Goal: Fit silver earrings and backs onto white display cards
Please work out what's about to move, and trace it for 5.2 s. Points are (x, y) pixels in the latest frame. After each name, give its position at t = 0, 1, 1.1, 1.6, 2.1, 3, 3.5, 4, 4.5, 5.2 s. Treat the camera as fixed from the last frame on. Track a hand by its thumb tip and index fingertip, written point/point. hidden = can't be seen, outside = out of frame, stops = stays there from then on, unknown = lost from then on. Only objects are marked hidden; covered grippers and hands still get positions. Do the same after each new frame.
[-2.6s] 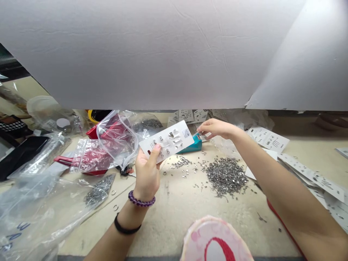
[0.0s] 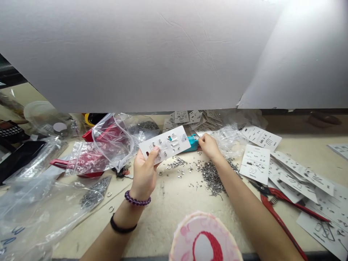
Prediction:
white earring display card: (165, 145) (165, 145) (166, 145) (166, 146) (167, 146) (165, 145) (165, 145) (165, 145) (173, 115) (179, 115)
left hand: (158, 146)/(154, 139) (159, 146)/(155, 138) (159, 146)/(155, 138) (160, 147)/(156, 139) (160, 147)/(157, 139) (159, 146)/(157, 140) (159, 147)/(156, 140) (158, 146)/(157, 139) (162, 122)/(164, 118) (171, 120)/(170, 116)
right hand: (199, 141)/(200, 142) (196, 136)/(196, 139) (195, 136)/(193, 137) (196, 137)/(194, 138) (198, 136)/(196, 134) (193, 144)/(191, 137) stops

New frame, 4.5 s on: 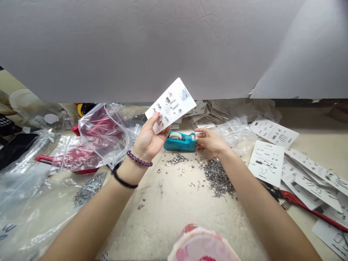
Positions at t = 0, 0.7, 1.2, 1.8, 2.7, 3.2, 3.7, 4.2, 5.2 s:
white earring display card: (171, 106) (178, 106) stops
left hand: (157, 114)/(160, 110) (169, 112)/(168, 106) stops
right hand: (195, 141)/(193, 131) (194, 141)/(193, 131) (194, 139)/(193, 131) (195, 130)/(196, 128) (195, 138)/(194, 133) (199, 138)/(197, 131) (196, 134)/(198, 139) (194, 138)/(196, 142) (201, 136)/(196, 139)

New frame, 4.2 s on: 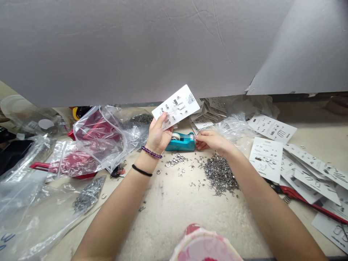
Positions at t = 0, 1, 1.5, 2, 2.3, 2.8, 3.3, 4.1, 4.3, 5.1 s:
right hand: (193, 137)/(196, 142) (200, 134)/(196, 138) (204, 140)/(205, 144) (198, 135)/(202, 142) (188, 138)/(187, 133) (187, 136)/(187, 135) (190, 130)/(191, 134) (187, 133)/(188, 139) (189, 131)/(191, 138) (194, 136)/(197, 138)

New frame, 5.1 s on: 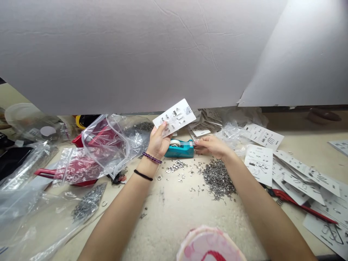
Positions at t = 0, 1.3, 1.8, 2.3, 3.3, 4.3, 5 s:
white earring display card: (174, 118) (177, 116) (174, 121) (212, 137) (275, 158) (275, 158) (267, 155)
left hand: (166, 122)/(165, 116) (167, 120)/(164, 113) (163, 126)/(161, 119) (177, 141)/(177, 134) (168, 152)/(169, 150) (154, 154)/(158, 152) (159, 157)/(163, 156)
right hand: (193, 142)/(197, 145) (203, 148)/(196, 141) (206, 135)/(203, 127) (238, 142)/(244, 129) (294, 184)/(312, 164) (206, 138)/(202, 122) (258, 164)/(275, 145)

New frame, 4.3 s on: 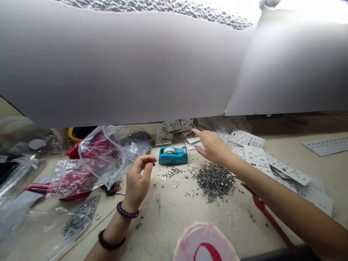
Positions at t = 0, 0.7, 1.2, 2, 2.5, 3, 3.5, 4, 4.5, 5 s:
white earring display card: (256, 157) (251, 157) (196, 145) stops
white earring display card: (249, 139) (249, 139) (249, 139) (221, 156) (183, 162) (180, 170) (185, 154) (185, 158) (189, 158) (191, 158)
left hand: (151, 161)/(154, 159) (156, 164)/(159, 163) (159, 165)/(161, 163) (173, 172)/(178, 170) (173, 155)/(177, 150) (173, 162)/(173, 152) (185, 169)/(183, 159) (188, 175)/(187, 163) (190, 178)/(191, 167) (188, 178)/(188, 168)
right hand: (198, 145)/(195, 130) (245, 166)/(258, 148) (211, 153)/(210, 135) (245, 169)/(241, 171) (209, 171)/(200, 158) (194, 178)/(192, 156) (199, 166)/(202, 151) (191, 174)/(192, 176) stops

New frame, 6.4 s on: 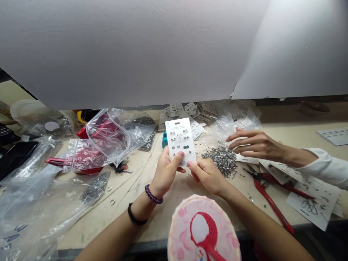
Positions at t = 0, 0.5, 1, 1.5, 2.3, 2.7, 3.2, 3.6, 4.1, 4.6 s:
white earring display card: (181, 141) (179, 145) (174, 139) stops
white earring display card: (301, 153) (301, 153) (301, 153) (301, 153) (301, 153) (301, 153) (301, 153) (301, 153) (301, 153) (267, 137)
small clear plastic bag: (226, 128) (226, 128) (226, 128) (224, 124) (222, 124) (218, 126) (221, 127) stops
left hand: (184, 151)/(181, 149) (186, 153)/(180, 146) (181, 148)/(174, 139) (180, 146)/(173, 138) stops
right hand: (188, 162)/(195, 178) (184, 168)/(186, 180) (223, 126)/(223, 111) (228, 120)/(225, 120) (235, 119)/(230, 121) (223, 118)/(223, 114) (233, 148)/(231, 147) (238, 147)/(230, 144) (258, 153)/(250, 149) (290, 135)/(284, 132)

